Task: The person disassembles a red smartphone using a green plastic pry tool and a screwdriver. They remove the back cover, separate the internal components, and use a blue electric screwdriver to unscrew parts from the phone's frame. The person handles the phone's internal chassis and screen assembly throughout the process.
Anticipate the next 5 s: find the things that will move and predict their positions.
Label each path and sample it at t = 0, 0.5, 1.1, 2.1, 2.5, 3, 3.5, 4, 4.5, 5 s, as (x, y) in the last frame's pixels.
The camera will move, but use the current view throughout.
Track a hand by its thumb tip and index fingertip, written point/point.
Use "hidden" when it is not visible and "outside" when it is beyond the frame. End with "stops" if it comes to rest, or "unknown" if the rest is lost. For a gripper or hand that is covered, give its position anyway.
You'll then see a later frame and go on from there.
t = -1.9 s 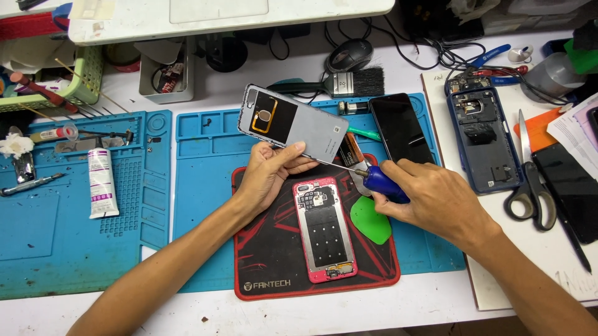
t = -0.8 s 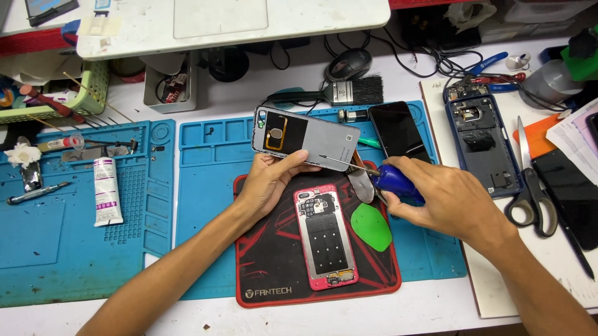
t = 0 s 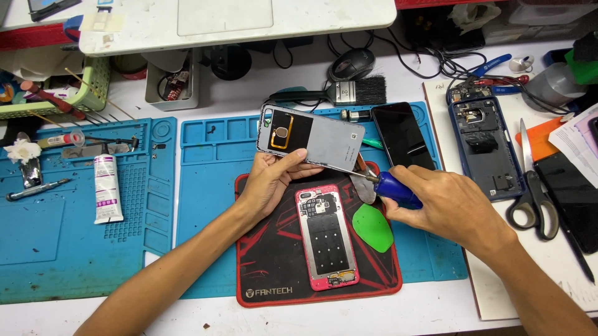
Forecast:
gray phone back cover: (310, 138) (311, 140) (311, 138) (317, 143) (314, 139) (327, 135) (337, 147) (338, 150) (336, 147) (333, 144)
blue electric screwdriver: (394, 189) (380, 192) (371, 194) (367, 195) (384, 189) (394, 186) (394, 190) (389, 194) (377, 196) (377, 196)
left hand: (305, 153)/(313, 154) (304, 155)/(307, 146) (305, 154)/(309, 143) (307, 150)/(317, 146) (306, 153)/(313, 139) (303, 148)/(313, 139) (309, 156)/(323, 151) (309, 157)/(321, 155) (309, 155)/(318, 155) (308, 152)/(317, 150)
right hand: (383, 207)/(397, 182) (371, 206)/(381, 183) (360, 208)/(374, 186) (354, 207)/(369, 185) (374, 204)/(386, 178) (384, 200)/(400, 176) (383, 208)/(398, 182) (380, 214)/(390, 183) (367, 210)/(381, 185) (368, 207)/(378, 182)

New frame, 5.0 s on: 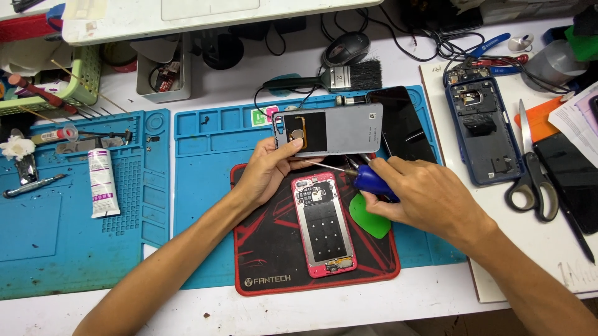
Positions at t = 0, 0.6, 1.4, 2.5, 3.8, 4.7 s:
gray phone back cover: (328, 131) (300, 110) (295, 116) (292, 115) stops
blue electric screwdriver: (374, 182) (399, 171) (389, 176) (388, 177) (386, 182) (384, 183)
left hand: (303, 139)/(312, 137) (303, 143)/(296, 113) (307, 147)/(304, 125) stops
right hand: (365, 194)/(374, 169) (389, 186)/(400, 159) (379, 193)/(391, 168) (377, 195)/(389, 166) (376, 200)/(388, 170) (373, 202)/(387, 172)

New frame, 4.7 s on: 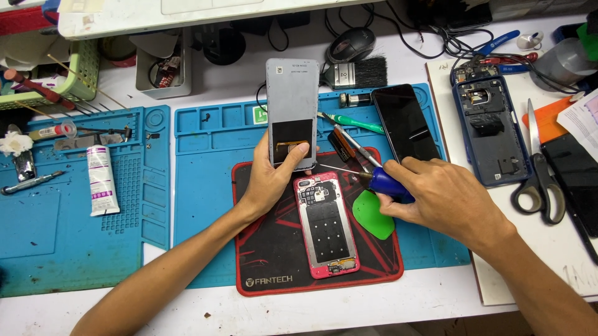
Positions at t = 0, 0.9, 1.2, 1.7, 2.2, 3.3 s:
gray phone back cover: (292, 114) (314, 122) (310, 120) (291, 106) (286, 111) (282, 114)
blue electric screwdriver: (388, 184) (388, 190) (387, 190) (400, 167) (405, 163) (403, 171)
left hand: (305, 146)/(304, 126) (314, 156)/(315, 127) (313, 154)/(312, 125) (283, 125)/(305, 123) (306, 143)/(305, 124) (304, 143)/(305, 124)
right hand: (377, 203)/(391, 173) (383, 204)/(394, 183) (379, 210)/(390, 181) (390, 182)/(402, 152) (396, 181)/(401, 147) (392, 189)/(401, 158)

